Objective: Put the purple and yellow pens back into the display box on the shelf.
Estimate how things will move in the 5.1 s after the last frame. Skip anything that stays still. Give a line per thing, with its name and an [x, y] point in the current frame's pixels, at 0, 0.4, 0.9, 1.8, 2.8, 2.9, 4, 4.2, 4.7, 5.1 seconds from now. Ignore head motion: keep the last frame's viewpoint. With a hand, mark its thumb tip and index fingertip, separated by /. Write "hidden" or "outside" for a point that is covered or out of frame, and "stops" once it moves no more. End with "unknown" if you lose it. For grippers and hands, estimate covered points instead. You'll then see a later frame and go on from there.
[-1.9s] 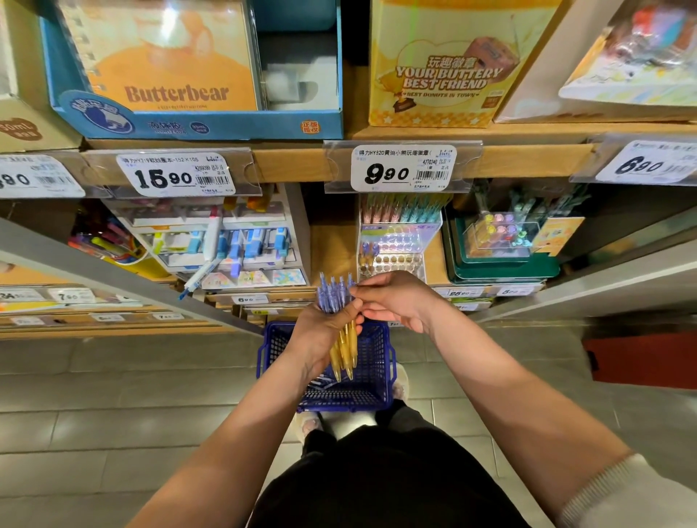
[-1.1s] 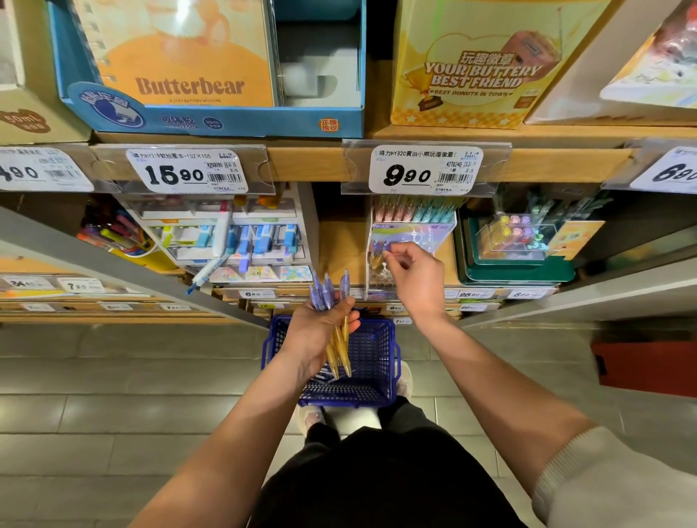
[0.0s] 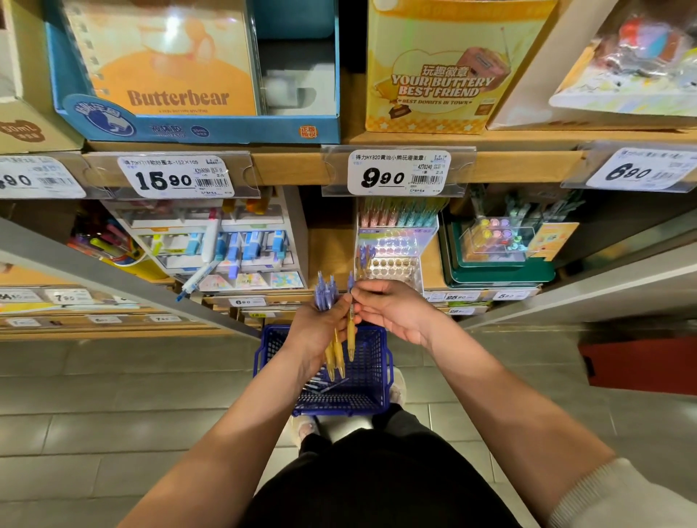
purple and yellow pen: [351, 318] [392, 248] [374, 256] [369, 267] hidden hidden hidden hidden hidden hidden
purple and yellow pen: hidden hidden hidden [339, 319] [380, 257] [375, 260] [367, 273] [368, 281] hidden hidden
purple and yellow pen: hidden hidden hidden hidden hidden hidden hidden hidden [350, 320] [386, 263]
left hand: [350, 298]/[354, 301] [350, 304]/[348, 305] [343, 303]/[344, 304] [342, 308]/[345, 309] [339, 309]/[349, 306] [341, 311]/[351, 306] [338, 310]/[343, 304] [341, 311]/[345, 308] [352, 303]/[359, 303] [340, 297]/[353, 303]
right hand: [353, 293]/[351, 285] [408, 249]/[413, 241] [382, 254]/[385, 250] [370, 270]/[374, 274] [392, 254]/[393, 251] [385, 257]/[386, 254] [370, 279]/[369, 283] [372, 288]/[368, 293] [353, 291]/[354, 286] [398, 254]/[402, 249]

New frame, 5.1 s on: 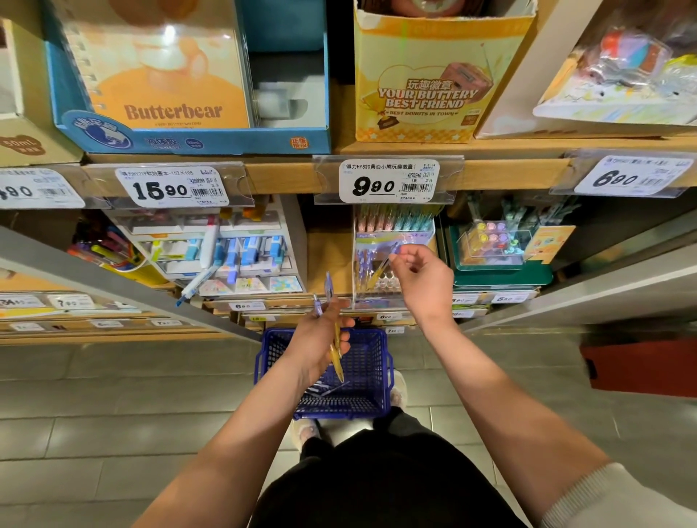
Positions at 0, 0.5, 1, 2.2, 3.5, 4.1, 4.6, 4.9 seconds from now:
bunch of purple and yellow pens: [332, 332] [331, 332] [329, 332] [326, 344] [327, 322] [381, 278] [378, 276] [370, 281]
purple and yellow pen: [382, 267] [374, 270] [370, 276] hidden hidden hidden hidden hidden
purple and yellow pen: hidden [335, 314] [333, 312] [379, 281] [364, 282] hidden hidden hidden
left hand: [337, 301]/[350, 307] [339, 311]/[347, 308] [337, 309]/[337, 311] [336, 303]/[347, 317] [329, 314]/[334, 304] [354, 305]/[348, 301] [332, 313]/[330, 310] [328, 312]/[328, 308]
right hand: [394, 258]/[397, 253] [383, 262]/[386, 254] [375, 277]/[375, 274] [393, 272]/[394, 265] [360, 296]/[363, 297] [397, 274]/[397, 273] [385, 280]/[385, 277] [372, 283]/[373, 286]

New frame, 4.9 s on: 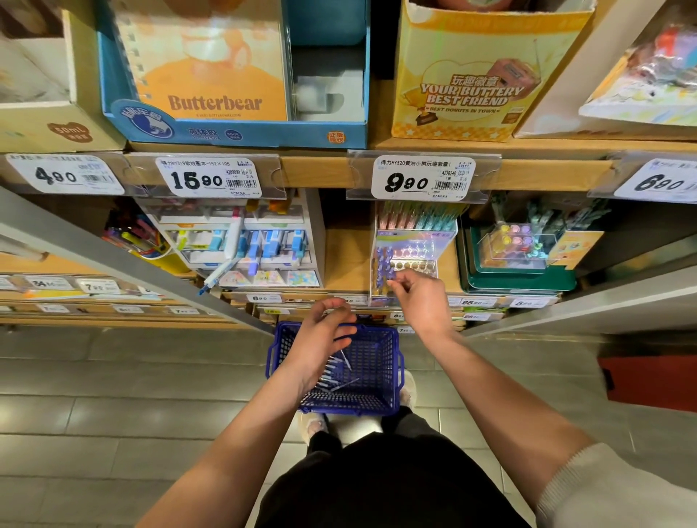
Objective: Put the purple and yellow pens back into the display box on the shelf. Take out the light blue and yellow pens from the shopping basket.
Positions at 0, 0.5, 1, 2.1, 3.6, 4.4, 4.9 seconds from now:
bunch of light blue pens: hidden hidden hidden hidden [341, 354] [308, 359] [296, 364]
left hand: [347, 308]/[346, 304] [338, 310]/[339, 305] [328, 311]/[331, 308] [277, 371]/[283, 371] [311, 357]/[314, 360] [307, 357]/[308, 357] [297, 353]/[300, 354]
right hand: [390, 281]/[391, 284] [391, 286]/[391, 292] [391, 292]/[394, 293] [326, 368]/[324, 365] [344, 364]/[351, 360] [317, 367]/[315, 366] [335, 364]/[335, 366]

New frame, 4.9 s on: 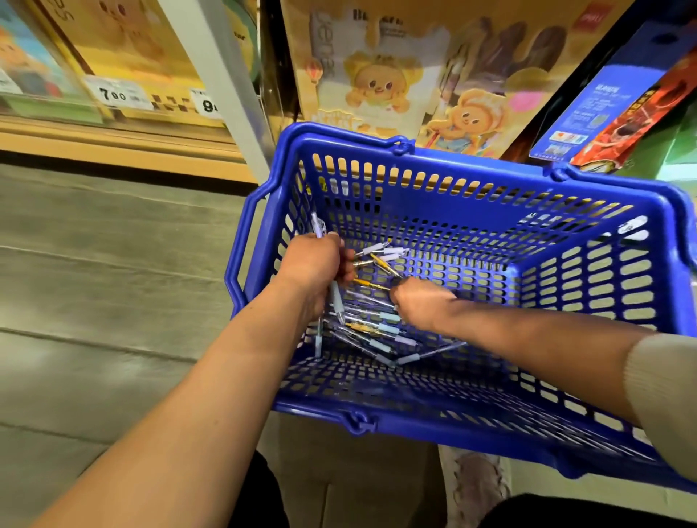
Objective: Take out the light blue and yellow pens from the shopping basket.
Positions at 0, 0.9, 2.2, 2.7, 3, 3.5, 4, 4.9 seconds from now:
bunch of light blue pens: [329, 272] [332, 263] [337, 261] [335, 266] [338, 266] [332, 264] [350, 269] [333, 272]
light blue pen: hidden hidden [372, 327] [372, 327] [377, 323] [374, 300] [368, 280] hidden
left hand: [334, 242]/[342, 244] [332, 236]/[337, 237] [340, 233]/[346, 238] [354, 240]/[355, 240] [359, 237]/[363, 239] [342, 235]/[347, 231] [361, 241]/[364, 245] [349, 244]/[353, 250]
right hand: [413, 302]/[410, 307] [375, 302]/[376, 300] [378, 314]/[376, 314] [401, 321]/[398, 325] [392, 338]/[394, 327] [397, 316]/[394, 316] [371, 299]/[373, 290] [372, 350]/[380, 344]

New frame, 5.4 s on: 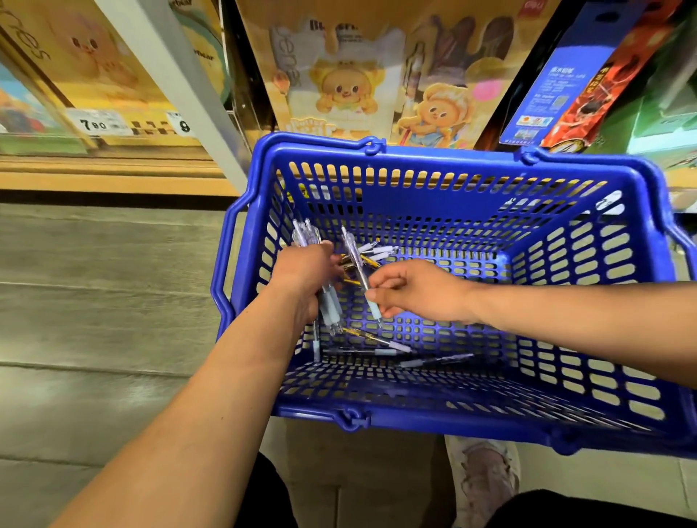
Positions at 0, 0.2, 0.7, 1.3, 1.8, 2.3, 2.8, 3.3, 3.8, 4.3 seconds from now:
bunch of light blue pens: [319, 277] [334, 275] [328, 276] [331, 265] [344, 277] [350, 277] [327, 270] [322, 278] [309, 277] [326, 269]
light blue pen: [362, 274] [355, 278] [341, 272] hidden hidden hidden hidden hidden hidden hidden
light blue pen: [433, 360] [433, 360] [433, 360] [421, 342] [385, 281] [376, 274] [341, 280] hidden hidden hidden
light blue pen: [365, 352] [365, 352] [365, 352] [365, 352] [365, 352] [365, 352] [365, 352] [358, 345] [352, 268] [342, 262]
left hand: [330, 246]/[333, 250] [344, 244]/[348, 254] [340, 240]/[344, 251] [350, 243]/[349, 244] [373, 252]/[372, 260] [370, 240]/[387, 255] [349, 246]/[346, 252] [342, 252]/[342, 259] [326, 251]/[328, 257] [345, 238]/[350, 259]
right hand: [365, 297]/[365, 297] [354, 286]/[353, 286] [403, 330]/[405, 327] [441, 341]/[437, 338] [401, 266]/[392, 266] [371, 230]/[365, 233] [378, 325]/[378, 320] [394, 339]/[386, 339] [355, 298]/[362, 300] [344, 281]/[346, 298]

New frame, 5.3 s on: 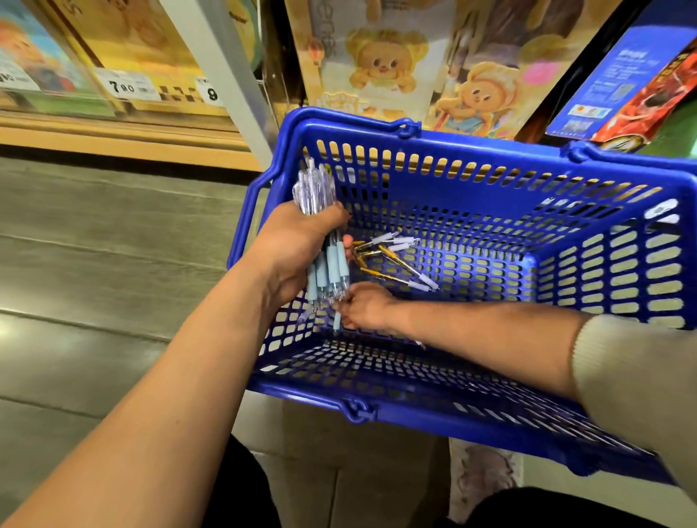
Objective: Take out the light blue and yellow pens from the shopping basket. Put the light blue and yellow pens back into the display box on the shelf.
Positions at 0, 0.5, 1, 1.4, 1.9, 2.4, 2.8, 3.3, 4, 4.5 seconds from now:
bunch of light blue pens: [322, 237] [349, 255] [343, 239] [324, 243] [335, 236] [416, 261] [509, 406] hidden hidden hidden
light blue pen: [338, 314] [384, 246] [369, 238] hidden hidden hidden hidden hidden hidden hidden
light blue pen: hidden hidden hidden hidden hidden [431, 253] [587, 347] hidden hidden hidden
yellow pen with lilac top: [408, 268] [408, 268] [408, 268] [407, 265] [409, 309] hidden hidden hidden hidden hidden
yellow pen with lilac top: [395, 280] [395, 280] [395, 280] [395, 280] [407, 316] hidden hidden hidden hidden hidden
left hand: [347, 218]/[347, 216] [381, 226]/[379, 233] [368, 223]/[366, 229] [352, 226]/[358, 227] [359, 218]/[365, 216] [445, 235]/[452, 232] [588, 328]/[578, 298] unknown
right hand: [335, 302]/[345, 311] [375, 259]/[372, 248] [401, 244]/[392, 245] [422, 288]/[420, 273] [437, 319]/[432, 308] [430, 228]/[424, 240] [597, 264]/[564, 280] unknown

